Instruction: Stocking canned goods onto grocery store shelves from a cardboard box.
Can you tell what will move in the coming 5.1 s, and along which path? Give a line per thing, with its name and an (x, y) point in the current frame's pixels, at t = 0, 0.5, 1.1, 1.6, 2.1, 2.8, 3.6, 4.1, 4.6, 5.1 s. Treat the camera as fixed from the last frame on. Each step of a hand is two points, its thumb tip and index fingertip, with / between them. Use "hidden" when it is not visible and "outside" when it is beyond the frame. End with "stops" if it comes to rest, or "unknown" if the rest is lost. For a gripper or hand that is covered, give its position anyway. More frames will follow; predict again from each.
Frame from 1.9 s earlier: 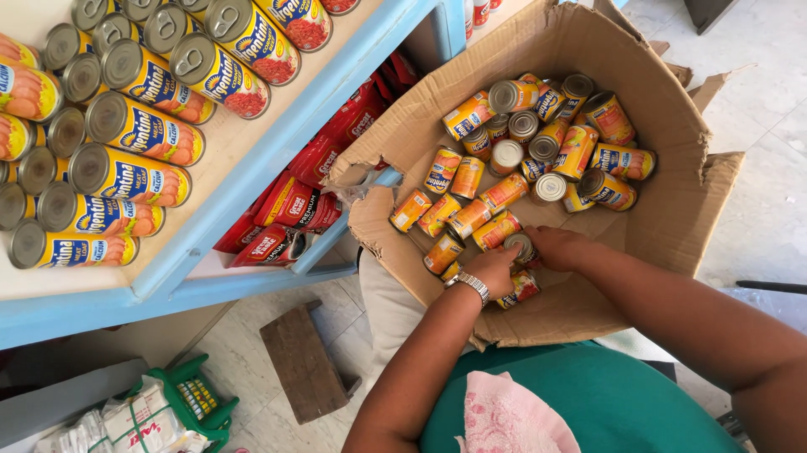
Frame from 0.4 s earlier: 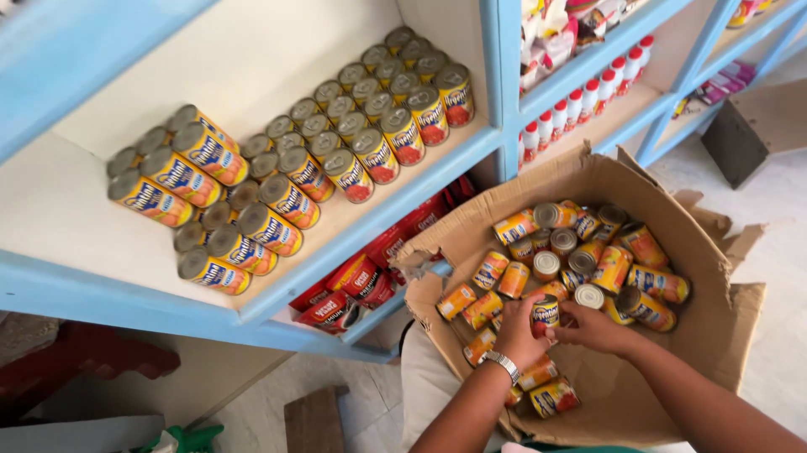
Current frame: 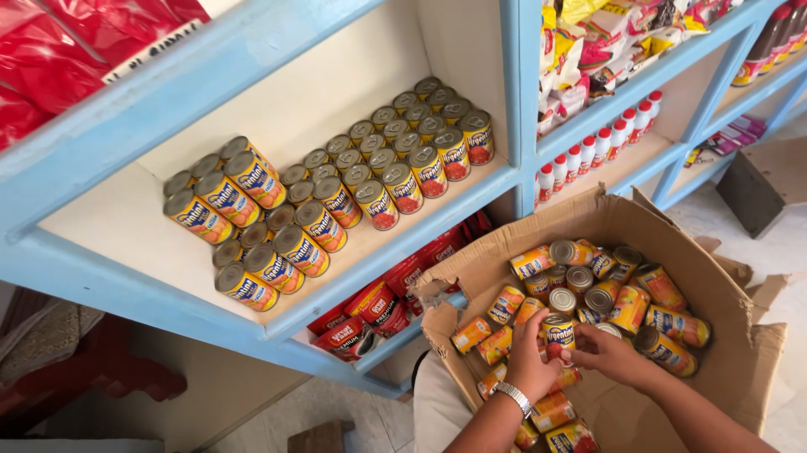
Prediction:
yellow Argentina corned beef can: (559, 338) (550, 321) (514, 252) (452, 139) (440, 104) (440, 88) (440, 73) (433, 71) (435, 67) (438, 63)
left hand: (562, 360)/(548, 312) (554, 345)/(533, 302) (517, 280)/(494, 232) (455, 169)/(429, 120) (433, 133)/(418, 83) (428, 126)/(420, 71) (426, 121)/(425, 75) (430, 125)/(424, 82) (437, 126)/(427, 81) (437, 115)/(428, 75)
right hand: (564, 356)/(561, 344) (557, 339)/(551, 316) (526, 272)/(520, 248) (465, 164)/(467, 125) (454, 122)/(450, 87) (454, 100)/(452, 69) (460, 101)/(456, 86) (457, 106)/(447, 76) (458, 106)/(442, 73) (463, 111)/(443, 72)

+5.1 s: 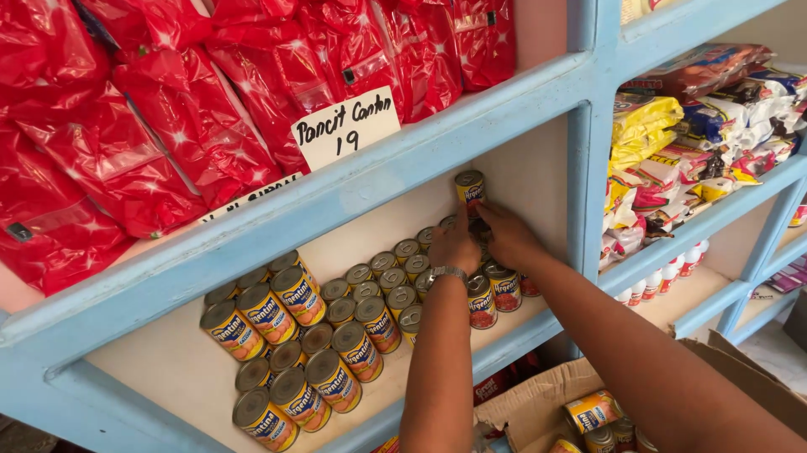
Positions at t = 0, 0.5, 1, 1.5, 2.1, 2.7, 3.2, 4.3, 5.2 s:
left hand: (468, 237)/(461, 201) (473, 238)/(463, 200) (470, 237)/(461, 199) (471, 237)/(453, 199) (467, 219)/(448, 191) (617, 436)/(623, 412) outside outside outside
right hand: (495, 236)/(476, 201) (483, 238)/(474, 201) (479, 237)/(471, 201) (487, 229)/(478, 204) (546, 295)/(533, 277) (734, 437)/(720, 420) outside outside outside

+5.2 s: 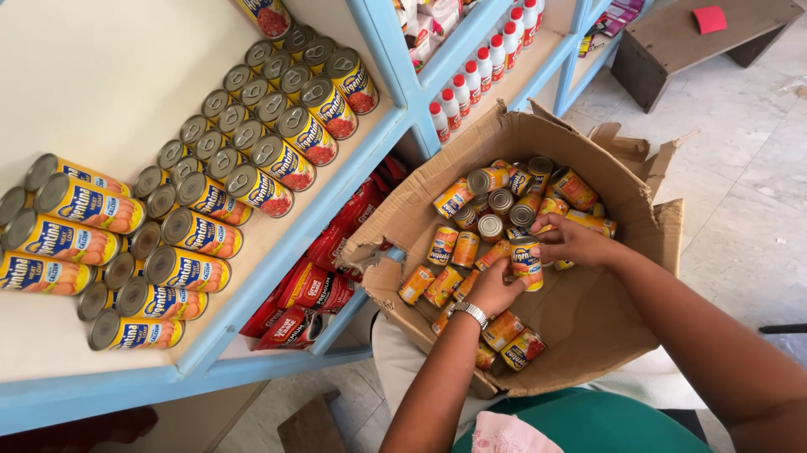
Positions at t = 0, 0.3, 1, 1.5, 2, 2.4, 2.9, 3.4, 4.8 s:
yellow Argentina meat loaf can: (527, 263) (526, 259) (485, 253) (374, 254) (266, 268) (161, 275) (129, 275) (120, 274) (98, 288)
left hand: (532, 281)/(521, 265) (531, 277)/(518, 259) (481, 280)/(463, 253) (355, 306)/(325, 279) (235, 345)/(202, 311) (122, 357)/(60, 349) (119, 331)/(24, 349) (122, 328)/(36, 338) (129, 322)/(55, 336)
right hand: (536, 253)/(533, 234) (537, 249)/(533, 232) (501, 264)/(492, 242) (388, 275)/(377, 245) (255, 304)/(230, 269) (128, 319)/(94, 286) (96, 313)/(58, 291) (98, 305)/(62, 281) (75, 276)/(57, 262)

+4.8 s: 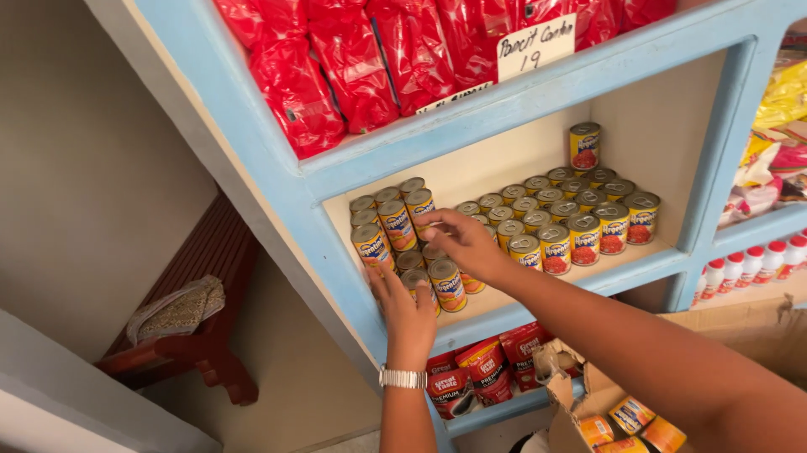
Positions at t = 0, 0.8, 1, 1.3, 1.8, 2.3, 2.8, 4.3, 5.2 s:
yellow Argentina meat loaf can: (372, 250) (330, 245) stops
yellow Argentina corned beef can: outside outside outside outside outside outside outside outside (655, 448)
left hand: (420, 281)/(376, 262) (608, 434)/(610, 405) (620, 418)/(626, 395) (621, 436)/(626, 411) outside outside outside outside/(607, 440) outside/(634, 432)
right hand: (428, 235)/(418, 222) (701, 385)/(698, 359) (706, 437)/(698, 400) (674, 445)/(659, 423) outside outside outside outside outside/(651, 451)

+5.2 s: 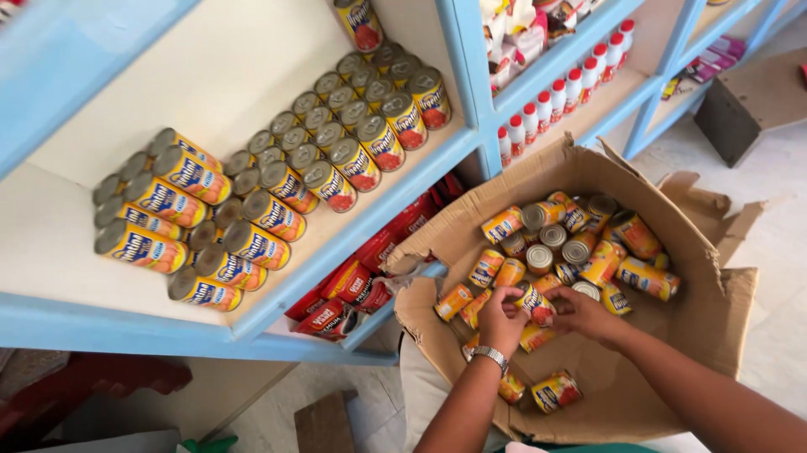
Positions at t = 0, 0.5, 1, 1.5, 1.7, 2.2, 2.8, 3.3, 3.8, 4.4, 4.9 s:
yellow Argentina corned beef can: (535, 305) (531, 303) (516, 298) (445, 247) (410, 214) (350, 130) (340, 86) (345, 74) (346, 65) (336, 57) (328, 55)
left hand: (528, 312)/(521, 295) (533, 308)/(513, 283) (519, 315)/(495, 275) (460, 264)/(430, 226) (430, 230)/(397, 195) (376, 148)/(337, 113) (359, 106)/(327, 72) (358, 98)/(332, 62) (360, 92)/(332, 57) (355, 102)/(325, 66) (347, 107)/(337, 77)
right hand: (547, 322)/(541, 299) (548, 321)/(541, 295) (535, 309)/(528, 282) (478, 252)/(469, 218) (449, 223)/(440, 187) (392, 146)/(386, 103) (380, 112)/(377, 78) (376, 102)/(378, 74) (387, 98)/(385, 74) (388, 103)/(369, 67) (375, 102)/(353, 58)

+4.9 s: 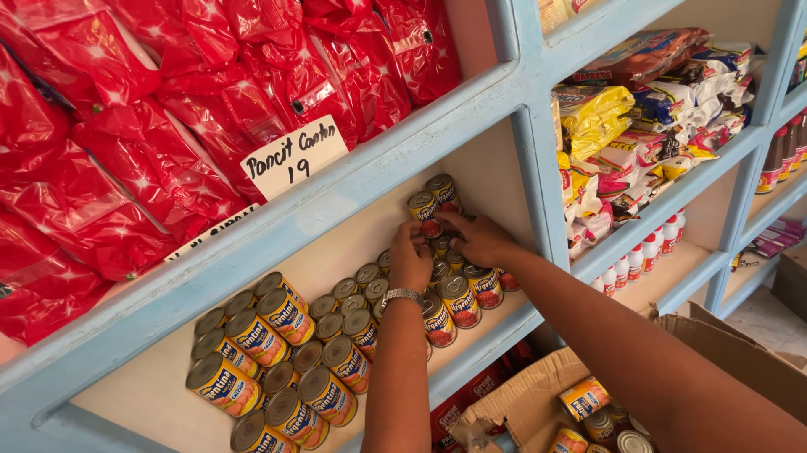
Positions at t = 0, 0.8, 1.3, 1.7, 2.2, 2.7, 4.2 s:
left hand: (423, 246)/(419, 224) (425, 248)/(418, 220) (422, 248)/(414, 217) (413, 229)/(414, 207) outside/(514, 440) outside outside
right hand: (450, 245)/(435, 213) (437, 248)/(435, 219) (439, 242)/(440, 219) (453, 230)/(446, 217) (615, 408)/(597, 386) outside outside

